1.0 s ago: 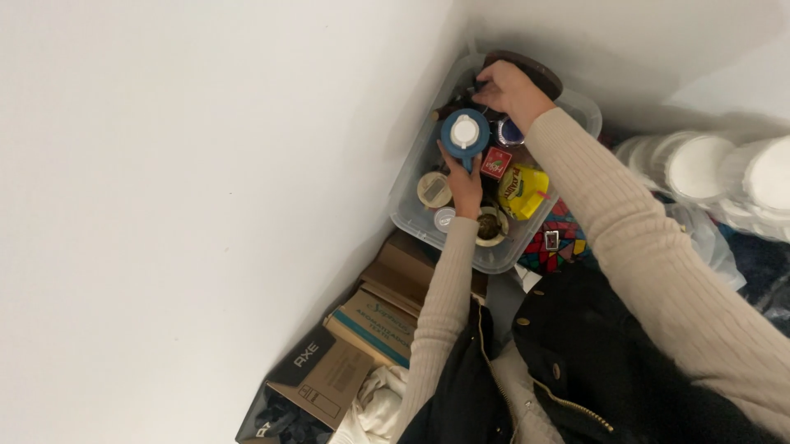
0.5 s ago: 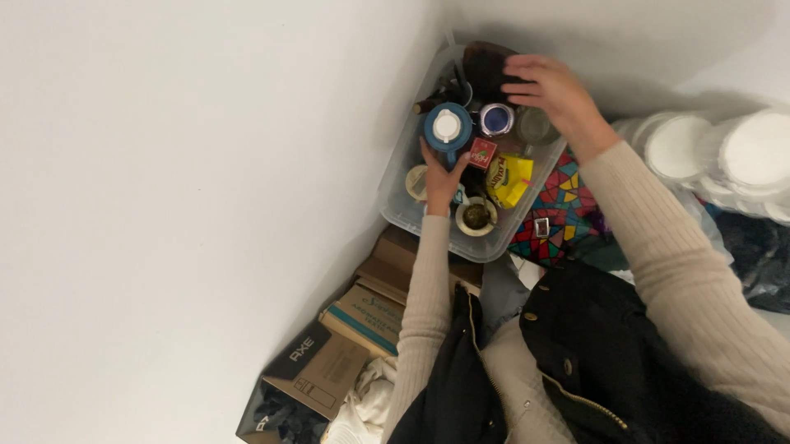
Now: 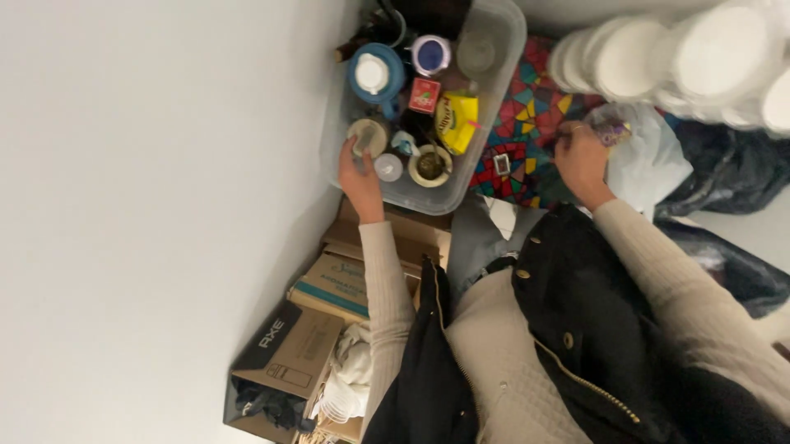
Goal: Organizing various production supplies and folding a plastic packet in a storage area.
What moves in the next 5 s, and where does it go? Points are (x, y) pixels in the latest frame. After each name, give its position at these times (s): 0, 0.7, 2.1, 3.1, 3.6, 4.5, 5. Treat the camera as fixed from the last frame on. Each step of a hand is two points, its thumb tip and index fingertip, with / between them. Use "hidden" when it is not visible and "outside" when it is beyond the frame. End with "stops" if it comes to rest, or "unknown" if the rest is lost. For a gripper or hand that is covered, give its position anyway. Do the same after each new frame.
purple packet with yellow bow: (609, 130) (565, 132) (578, 139) (466, 141) (392, 147) (407, 157) (399, 146)
small white-capped container: (389, 166) (389, 166) (383, 151) (361, 148) stops
jar with beige lid: (367, 138) (360, 135) (382, 114) stops
small teal and white packet: (404, 143) (404, 143) (404, 143) (394, 159) (379, 175) stops
left hand: (365, 150)/(353, 135) (379, 141)/(344, 127) (402, 161)/(373, 141) (392, 160)/(382, 149) (376, 178)/(371, 162) stops
right hand: (562, 135)/(561, 124) (569, 154)/(583, 131) (581, 158)/(593, 138) (469, 156)/(493, 128) (398, 160)/(404, 133) (392, 148)/(411, 151) (401, 159)/(416, 135)

